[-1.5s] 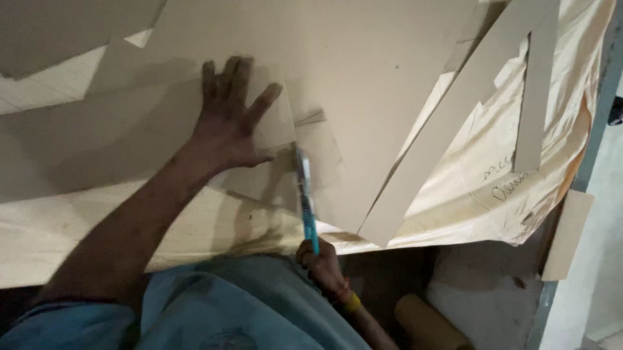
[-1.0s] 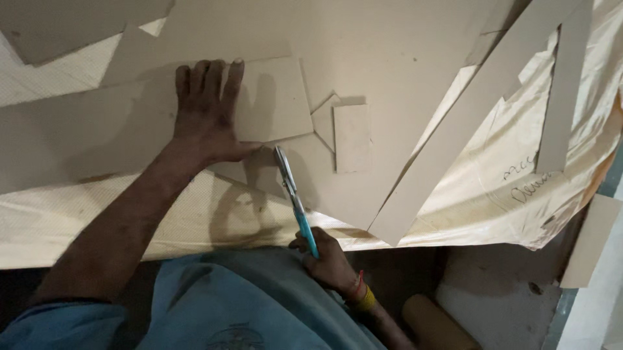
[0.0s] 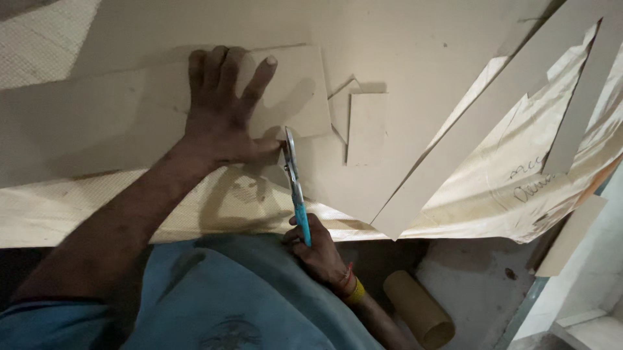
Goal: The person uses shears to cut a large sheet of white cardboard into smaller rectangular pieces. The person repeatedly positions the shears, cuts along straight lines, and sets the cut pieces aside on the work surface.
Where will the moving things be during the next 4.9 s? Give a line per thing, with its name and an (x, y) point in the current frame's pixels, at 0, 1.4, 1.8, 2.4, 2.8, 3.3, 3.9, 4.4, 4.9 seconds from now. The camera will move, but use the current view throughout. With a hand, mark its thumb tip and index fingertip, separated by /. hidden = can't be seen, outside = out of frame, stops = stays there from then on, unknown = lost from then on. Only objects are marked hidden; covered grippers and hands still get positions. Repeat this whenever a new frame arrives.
teal-handled shears: (296, 187) (301, 188) (301, 182) (299, 181) (298, 176) (291, 182) (317, 187) (306, 180) (302, 185)
long cardboard strip: (161, 117) (166, 132) (166, 141) (164, 157) (160, 171) (132, 122) (172, 87) (185, 99) (186, 108)
left hand: (276, 137)/(273, 65) (268, 167)/(263, 119) (267, 179)/(267, 132) (264, 188)/(270, 146) (269, 197)/(271, 153) (241, 139)/(233, 82) (260, 126)/(257, 34) (272, 141)/(269, 56) (291, 147)/(298, 60)
right hand: (297, 249)/(292, 222) (297, 239)/(297, 236) (292, 231)/(292, 226) (294, 234)/(292, 220) (295, 224)/(292, 202) (304, 240)/(309, 237) (311, 251)/(308, 235) (302, 244)/(301, 209) (297, 251)/(293, 241)

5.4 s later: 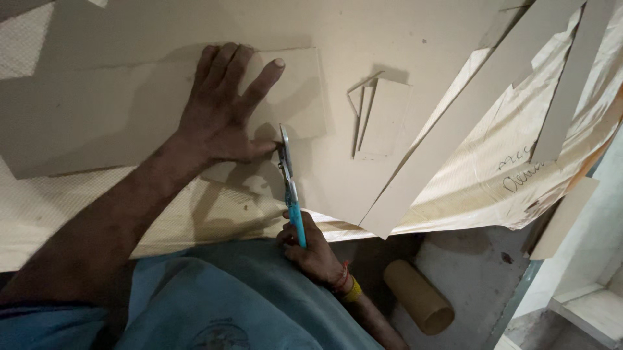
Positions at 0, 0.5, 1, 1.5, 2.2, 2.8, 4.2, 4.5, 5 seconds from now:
long cardboard strip: (159, 115) (158, 117) (163, 113) (177, 139) (184, 153) (187, 175) (189, 97) (185, 97) (178, 103)
left hand: (272, 141)/(279, 68) (270, 146)/(277, 78) (260, 153)/(254, 91) (257, 177)/(253, 126) (262, 187)/(260, 136) (269, 204)/(269, 152) (258, 132)/(246, 48) (266, 131)/(250, 53) (263, 133)/(253, 60)
right hand: (291, 255)/(285, 215) (292, 253)/(282, 224) (297, 253)/(293, 247) (297, 259)/(290, 237) (290, 242)/(291, 235) (299, 237)/(287, 216) (291, 249)/(285, 214) (287, 246)/(281, 238) (285, 251)/(279, 219)

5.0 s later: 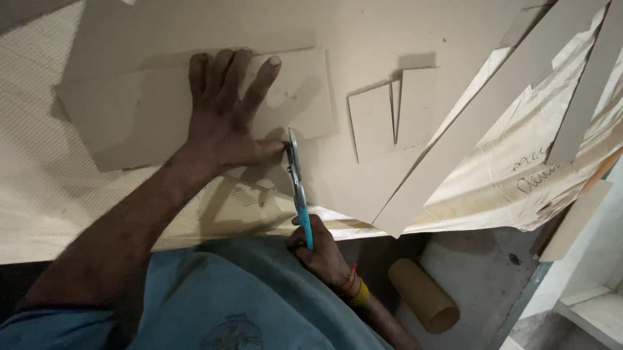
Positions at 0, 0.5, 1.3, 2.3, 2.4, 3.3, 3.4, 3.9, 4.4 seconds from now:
teal-handled shears: (299, 189) (299, 192) (302, 190) (300, 173) (303, 174) (313, 183) (323, 175) (301, 191) (295, 175)
long cardboard strip: (200, 111) (198, 116) (215, 131) (217, 149) (220, 150) (198, 87) (194, 87) (228, 99) (233, 98)
small cardboard rectangle: hidden hidden hidden hidden hidden (332, 128) (348, 121) (360, 106) (360, 106)
left hand: (281, 138)/(275, 68) (277, 142)/(279, 77) (272, 164)/(269, 122) (276, 183)/(276, 134) (277, 189)/(278, 138) (272, 135)/(271, 48) (264, 135)/(267, 38) (257, 132)/(257, 53) (279, 133)/(268, 54)
right hand: (302, 254)/(295, 222) (301, 258)/(286, 245) (306, 250)/(297, 242) (302, 226)/(299, 211) (299, 214)/(297, 208) (318, 235)/(322, 234) (324, 228)/(327, 228) (309, 247)/(307, 218) (299, 236)/(292, 227)

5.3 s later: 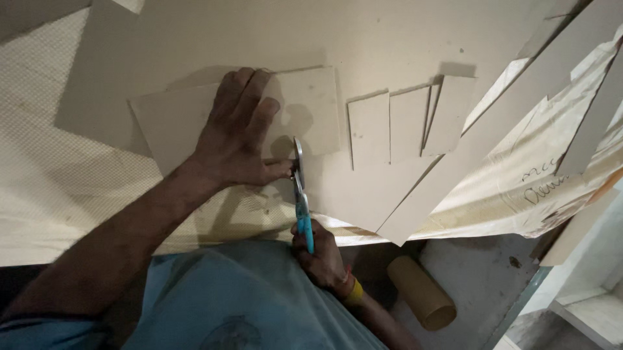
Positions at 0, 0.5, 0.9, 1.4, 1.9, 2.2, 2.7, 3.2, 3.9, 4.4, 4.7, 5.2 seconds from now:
teal-handled shears: (301, 196) (307, 201) (302, 197) (301, 193) (298, 185) (297, 172) (304, 179) (341, 172) (385, 150) (461, 77) (474, 83) (451, 95)
long cardboard strip: (243, 126) (247, 133) (248, 144) (252, 154) (254, 163) (235, 164) (185, 75) (163, 87) (169, 57) (163, 51) (157, 47) (135, 53)
small cardboard rectangle: (450, 116) (450, 116) (450, 116) (450, 116) (450, 116) (450, 116) (450, 116) (450, 116) (450, 116) (450, 116) (463, 106) (449, 115)
left hand: (285, 160)/(272, 107) (269, 181)/(272, 126) (268, 176)/(268, 140) (278, 195)/(276, 152) (275, 203)/(279, 158) (280, 202)/(277, 164) (203, 119)/(256, 104) (222, 147)/(152, 110) (187, 132)/(148, 102) (183, 131)/(158, 111) (177, 126)/(152, 110) (167, 109)/(115, 103)
right hand: (303, 255)/(296, 240) (309, 260)/(305, 241) (298, 242)/(296, 239) (297, 244)/(300, 235) (296, 235)/(295, 228) (296, 216)/(298, 208) (314, 231)/(316, 229) (328, 225)/(328, 223) (360, 187)/(375, 177) (413, 120)/(435, 108) (433, 119)/(435, 115) (402, 132)/(430, 121)

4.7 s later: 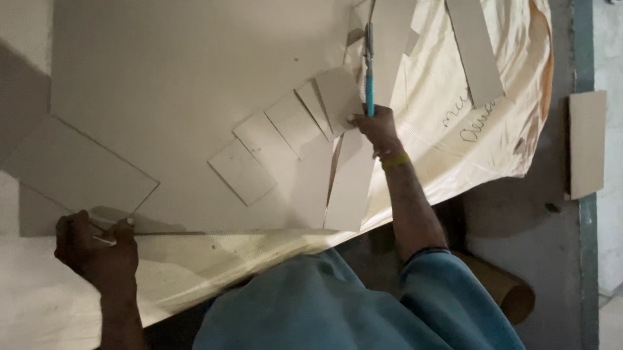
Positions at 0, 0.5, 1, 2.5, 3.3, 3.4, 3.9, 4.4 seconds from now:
teal-handled shears: (369, 68) (349, 90) (352, 86) (238, 214) (220, 236) (219, 237) (230, 238) (235, 238)
long cardboard strip: (83, 175) (77, 185) (68, 195) (122, 167) (125, 170) (124, 171) (124, 171) (131, 172)
small cardboard rectangle: (340, 100) (326, 115) (322, 113) (283, 131) stops
left hand: (126, 225)/(97, 222) (122, 214)/(75, 229) (95, 221)/(76, 227) (125, 206)/(134, 203) (137, 208)/(141, 213) (135, 208)/(139, 214) (130, 212)/(137, 209) (135, 211)/(143, 212)
right hand: (352, 115)/(355, 110) (324, 141)/(346, 120) (333, 132)/(348, 127) (239, 282)/(238, 265) (247, 289)/(235, 280) (246, 288)/(234, 280) (261, 296)/(245, 284) (265, 294)/(246, 277)

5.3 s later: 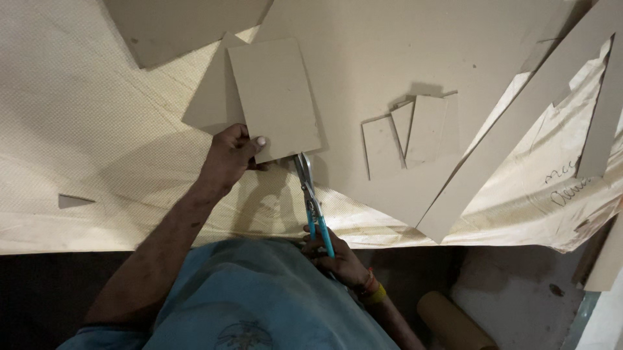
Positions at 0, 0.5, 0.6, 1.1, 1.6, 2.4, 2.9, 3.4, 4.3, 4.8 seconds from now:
teal-handled shears: (311, 201) (310, 204) (307, 201) (306, 198) (306, 198) (308, 201) (307, 200) (307, 202) (314, 204) (317, 214)
long cardboard strip: (274, 100) (278, 103) (285, 102) (284, 101) (287, 101) (285, 99) (286, 102) (288, 100) (294, 112) (297, 127)
left hand: (264, 137)/(262, 142) (271, 140)/(269, 146) (276, 140)/(276, 147) (256, 118)/(271, 142) (256, 118)/(273, 144) (283, 145)/(281, 150) (281, 143)/(281, 149) (281, 142)/(285, 147) (281, 135)/(283, 147) (272, 118)/(270, 140)
right hand: (317, 264)/(307, 241) (320, 265)/(304, 241) (317, 262)/(302, 244) (315, 262)/(301, 234) (313, 260)/(300, 228) (320, 261)/(301, 246) (321, 263)/(300, 247) (318, 256)/(302, 244) (321, 263)/(314, 240) (326, 264)/(321, 252)

